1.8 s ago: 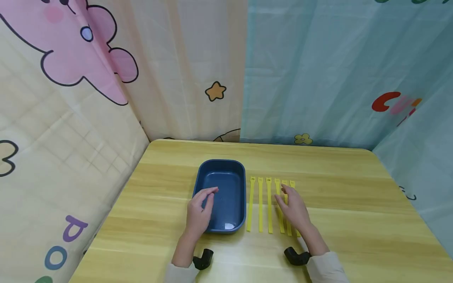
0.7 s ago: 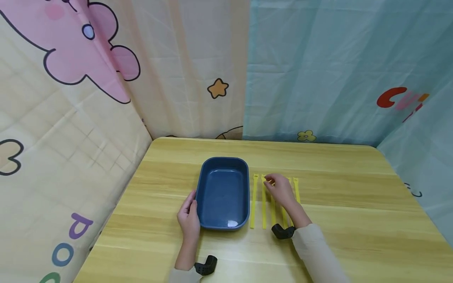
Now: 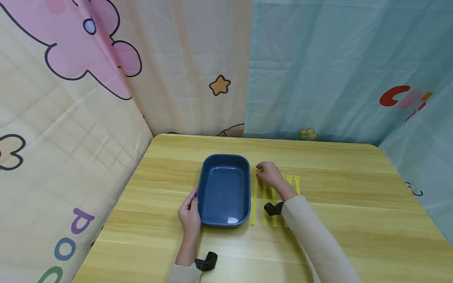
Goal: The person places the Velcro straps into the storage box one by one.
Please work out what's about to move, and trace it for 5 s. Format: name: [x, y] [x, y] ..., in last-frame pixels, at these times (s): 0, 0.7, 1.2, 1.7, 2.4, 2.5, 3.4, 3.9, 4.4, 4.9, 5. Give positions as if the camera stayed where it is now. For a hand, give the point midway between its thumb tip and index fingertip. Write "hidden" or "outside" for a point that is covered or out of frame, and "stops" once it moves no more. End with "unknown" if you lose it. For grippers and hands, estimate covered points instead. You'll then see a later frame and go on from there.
yellow Velcro strap: [255, 198] [253, 198] [253, 197] [255, 190] [257, 187] [257, 187] [262, 189] [263, 195] [258, 197] [246, 193] [241, 190]
right hand: [255, 172] [255, 174] [255, 172] [259, 168] [261, 164] [261, 164] [267, 165] [266, 171] [261, 169] [256, 162] [254, 160]

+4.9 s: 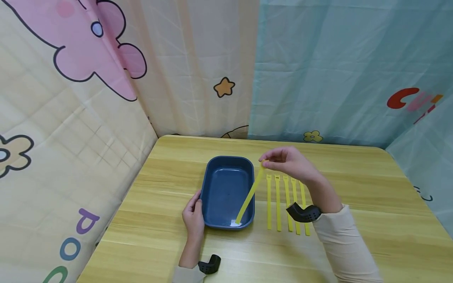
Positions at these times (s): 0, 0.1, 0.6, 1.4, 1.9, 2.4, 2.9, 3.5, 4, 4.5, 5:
yellow Velcro strap: [250, 195] [245, 192] [232, 193] [222, 194] [218, 193] [213, 193] [211, 194] stops
right hand: [260, 164] [258, 162] [242, 167] [230, 168] [226, 167] [220, 167] stops

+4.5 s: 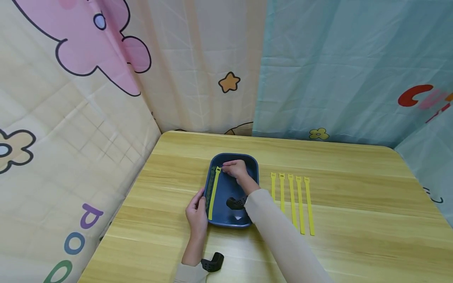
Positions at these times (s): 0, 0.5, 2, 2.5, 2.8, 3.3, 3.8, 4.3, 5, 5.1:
right hand: [221, 167] [221, 165] [242, 161] [252, 162] [262, 164] [273, 168] [278, 171] [276, 175] stops

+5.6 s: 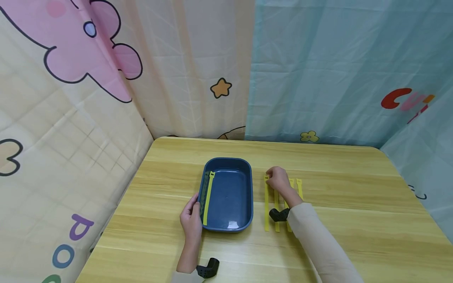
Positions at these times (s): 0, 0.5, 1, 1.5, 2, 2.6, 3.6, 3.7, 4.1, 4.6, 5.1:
yellow Velcro strap: [267, 203] [267, 203] [267, 203] [266, 202] [266, 199] [266, 197] [267, 193] [267, 193] [267, 190] [266, 177] [262, 171]
right hand: [266, 178] [266, 178] [267, 177] [267, 175] [267, 172] [267, 170] [269, 166] [269, 166] [269, 164] [268, 156] [265, 148]

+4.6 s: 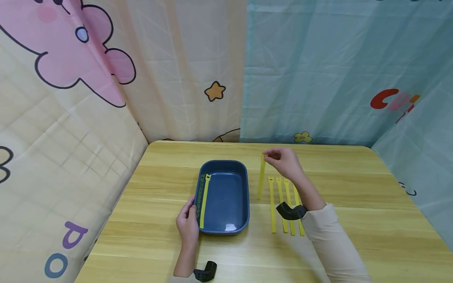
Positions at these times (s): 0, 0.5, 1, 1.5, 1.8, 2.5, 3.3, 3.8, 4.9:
yellow Velcro strap: [261, 178] [257, 172] [255, 164] [247, 170] [239, 180] [220, 197] [213, 202] stops
right hand: [263, 157] [259, 150] [258, 144] [251, 150] [242, 158] [222, 178] [216, 178] stops

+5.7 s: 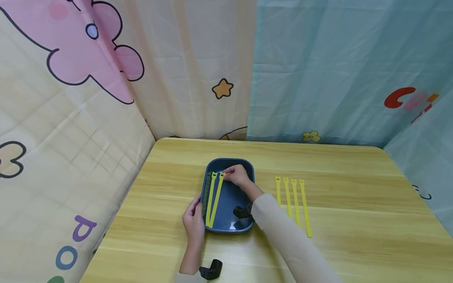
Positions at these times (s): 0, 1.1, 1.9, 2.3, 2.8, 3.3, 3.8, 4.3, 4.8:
right hand: [221, 176] [222, 175] [222, 166] [234, 163] [254, 164] [269, 168] [279, 171] [281, 174] [277, 177]

